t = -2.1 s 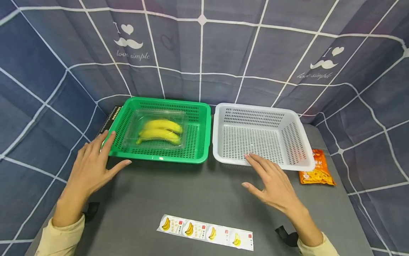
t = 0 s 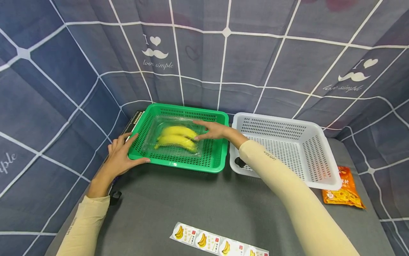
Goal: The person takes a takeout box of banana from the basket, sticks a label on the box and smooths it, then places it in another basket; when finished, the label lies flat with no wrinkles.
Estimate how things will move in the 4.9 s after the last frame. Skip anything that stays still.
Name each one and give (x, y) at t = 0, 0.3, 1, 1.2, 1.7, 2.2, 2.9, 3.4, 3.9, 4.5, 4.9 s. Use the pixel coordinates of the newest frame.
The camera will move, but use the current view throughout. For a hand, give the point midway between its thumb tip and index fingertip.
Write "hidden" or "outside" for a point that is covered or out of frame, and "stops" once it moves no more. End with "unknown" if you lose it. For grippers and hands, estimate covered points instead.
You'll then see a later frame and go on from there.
clear plastic box of bananas: (175, 137) (176, 137) (184, 126) (189, 129) (205, 143) (221, 168) (227, 211) (232, 206) stops
right hand: (191, 130) (192, 130) (206, 117) (213, 120) (237, 133) (257, 161) (260, 201) stops

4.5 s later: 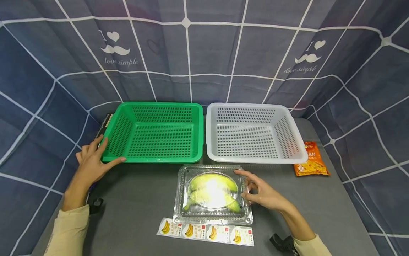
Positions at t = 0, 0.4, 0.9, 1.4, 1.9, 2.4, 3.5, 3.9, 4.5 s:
strip of banana labels: (206, 232) (206, 232) (206, 232) (206, 232) (206, 232) (206, 232) (207, 230) (217, 213) (225, 189)
banana label sticker: (217, 233) (217, 233) (217, 233) (217, 233) (217, 233) (218, 232) (217, 232) (219, 222) (225, 213)
left hand: (110, 147) (111, 147) (142, 179) (164, 225) (166, 239) (169, 238) (169, 225) (184, 187) (200, 162)

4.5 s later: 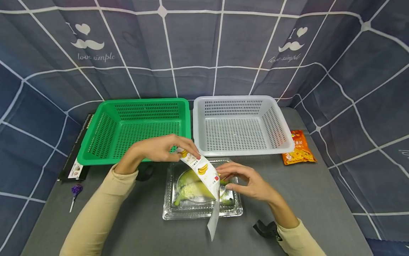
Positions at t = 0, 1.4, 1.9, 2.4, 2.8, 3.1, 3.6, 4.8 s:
strip of banana labels: (214, 185) (217, 163) (217, 163) (216, 163) (216, 164) (219, 161) stops
banana label sticker: (215, 209) (217, 164) (217, 164) (217, 164) (216, 169) (206, 177) (204, 187) (204, 185)
left hand: (187, 159) (202, 167) (206, 168) (207, 168) (200, 173) (189, 177) (195, 189) (197, 201)
right hand: (221, 182) (215, 156) (215, 154) (214, 155) (217, 156) (219, 154) (221, 154) (223, 154)

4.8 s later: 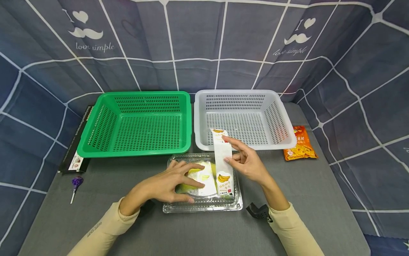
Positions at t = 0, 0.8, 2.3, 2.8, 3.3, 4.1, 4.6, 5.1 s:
strip of banana labels: (222, 158) (223, 158) (206, 172) (198, 186) (181, 212) (182, 216) stops
left hand: (197, 196) (195, 197) (173, 168) (158, 187) (142, 217) (150, 220) (143, 215) (149, 192)
right hand: (224, 150) (224, 151) (222, 174) (226, 182) (228, 174) (227, 179) (227, 180) (253, 164)

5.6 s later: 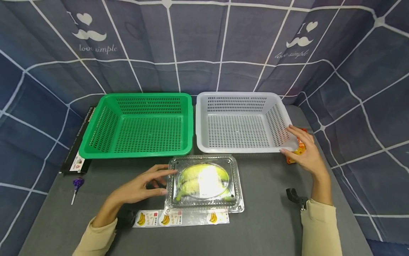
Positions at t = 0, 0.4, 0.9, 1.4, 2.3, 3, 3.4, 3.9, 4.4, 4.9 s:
clear plastic box of bananas: (204, 183) (205, 183) (205, 183) (200, 190) (202, 162) (225, 119) (236, 112) (240, 119) (240, 122) (244, 125)
banana label sticker: (206, 184) (207, 185) (207, 185) (203, 193) (204, 164) (227, 116) (240, 110) (246, 118) (247, 121) (248, 124)
left hand: (169, 183) (175, 183) (174, 183) (168, 187) (163, 158) (193, 111) (210, 103) (221, 110) (223, 113) (223, 121)

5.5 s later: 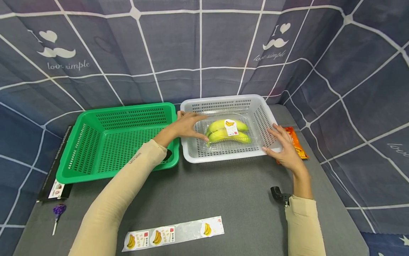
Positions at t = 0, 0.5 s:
left hand: (207, 127) (190, 124)

